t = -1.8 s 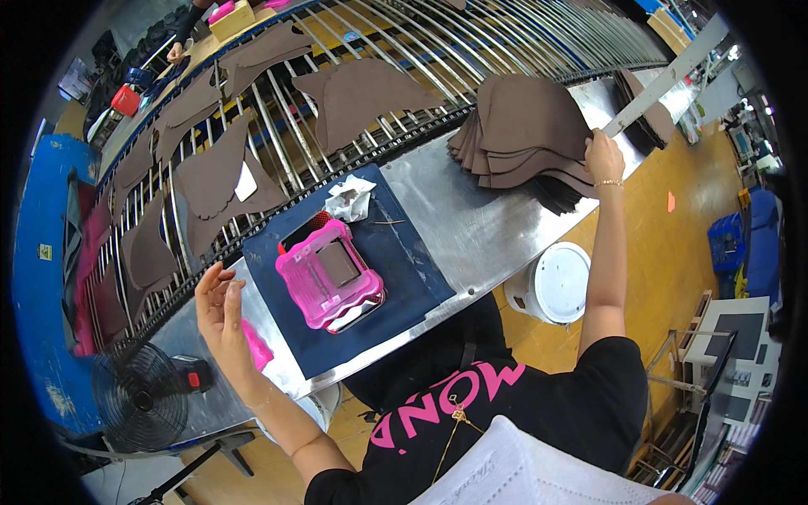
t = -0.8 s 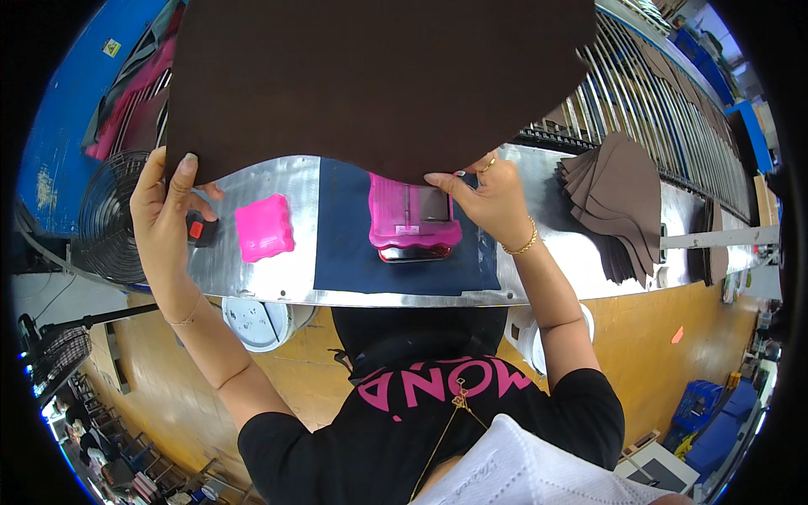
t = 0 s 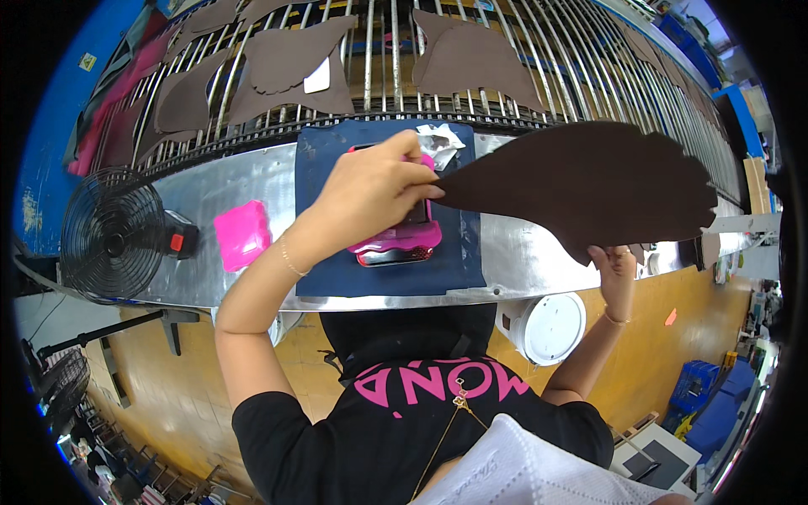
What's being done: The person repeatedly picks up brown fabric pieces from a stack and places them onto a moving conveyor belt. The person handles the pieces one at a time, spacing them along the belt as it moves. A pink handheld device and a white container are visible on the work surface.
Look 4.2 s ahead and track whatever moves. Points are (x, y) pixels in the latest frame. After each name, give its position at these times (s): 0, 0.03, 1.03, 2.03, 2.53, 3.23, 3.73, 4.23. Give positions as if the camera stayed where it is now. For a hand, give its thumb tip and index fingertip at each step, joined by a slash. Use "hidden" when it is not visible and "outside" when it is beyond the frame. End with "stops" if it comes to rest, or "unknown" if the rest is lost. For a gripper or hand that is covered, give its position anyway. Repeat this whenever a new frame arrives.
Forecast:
brown fabric piece: (587, 183) (592, 184) (487, 23) (459, 30) (400, 17) stops
brown fabric piece: (617, 169) (617, 169) (617, 169) (617, 169) (617, 169) (644, 124) (326, 60) (367, 98)
left hand: (422, 191)/(419, 181) (433, 188)/(429, 177) outside (325, 72)/(311, 28) (306, 131)/(286, 92) (334, 136)/(315, 91) (195, 159)/(196, 155) (226, 192)/(226, 189)
right hand: (590, 249)/(596, 255) (595, 249)/(601, 255) (530, 76)/(521, 68) (518, 46)/(511, 64) (631, 206)/(647, 215) (690, 201)/(691, 192) (454, 163)/(465, 140) (469, 192)/(466, 182)

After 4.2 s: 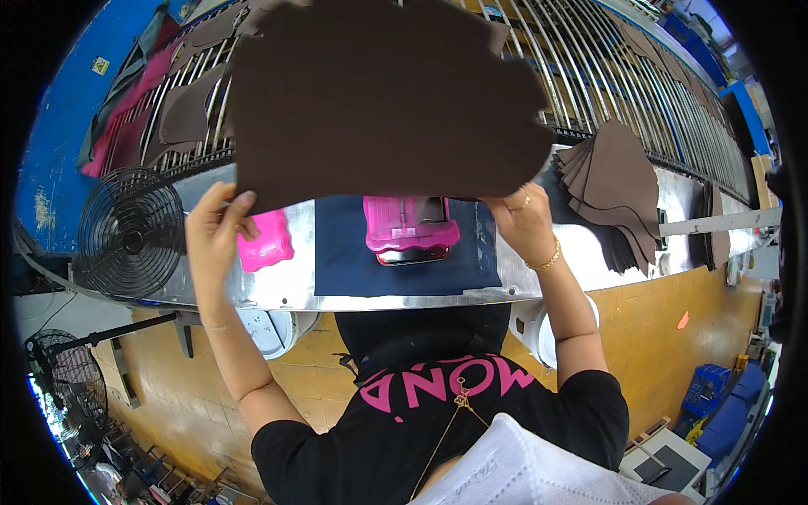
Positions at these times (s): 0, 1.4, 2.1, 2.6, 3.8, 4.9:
brown fabric piece: (385, 107) (492, 26) (451, 56) stops
brown fabric piece: (622, 173) (622, 173) (622, 173) (630, 177) (359, 136) (668, 132)
left hand: (249, 195)/(250, 193) (447, 45)/(442, 30) (402, 44)/(380, 42) (348, 55)/(347, 45) (235, 191)/(240, 187) unknown
right hand: (484, 197)/(481, 187) (662, 230)/(663, 225) (644, 233)/(661, 239) (670, 207)/(673, 204) (469, 180)/(476, 178) (654, 183)/(662, 169)

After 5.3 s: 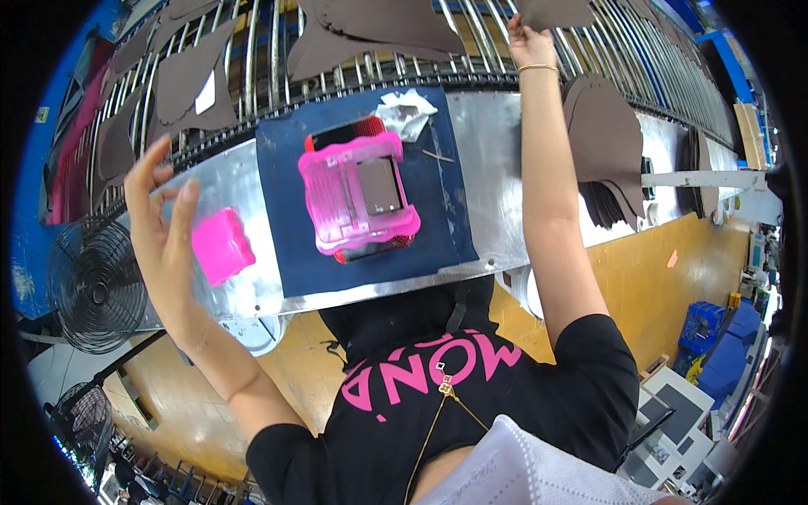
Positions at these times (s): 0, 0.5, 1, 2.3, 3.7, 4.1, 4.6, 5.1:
brown fabric piece: (555, 13) (508, 12) outside stops
brown fabric piece: (605, 130) (605, 130) (605, 130) (248, 119) (536, 10) (499, 28) (485, 27) (485, 27)
brown fabric piece: hidden hidden hidden (597, 128) (597, 128) (597, 128) (597, 128) (613, 138)
left hand: (193, 182)/(171, 144) (208, 186)/(188, 156) (229, 175)/(213, 143) (115, 246)/(110, 229) (300, 122)/(292, 84) (217, 175)/(207, 147) (220, 176)/(213, 149) (231, 181)/(224, 151)
right hand: (526, 24)/(535, 15) (543, 37)/(544, 40) (625, 171)/(637, 179) (367, 162)/(374, 120) (609, 52)/(606, 45) (557, 45)/(559, 38) (623, 133)/(636, 131) (617, 167)/(633, 171)

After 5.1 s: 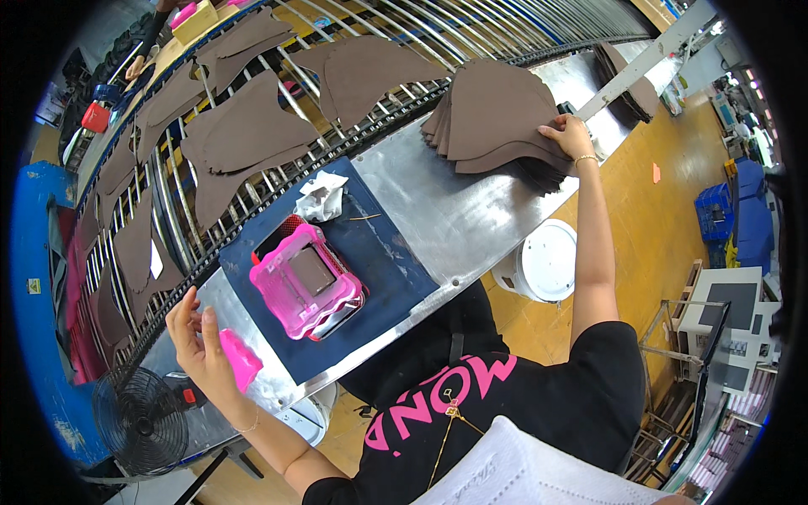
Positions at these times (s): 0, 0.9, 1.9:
brown fabric piece: (502, 111) (270, 149) (370, 195)
left hand: (208, 310)/(194, 290) (191, 281)/(190, 263) (261, 286)/(256, 280)
right hand: (540, 129)/(558, 123) (397, 139)/(383, 108) (448, 206)/(447, 200)

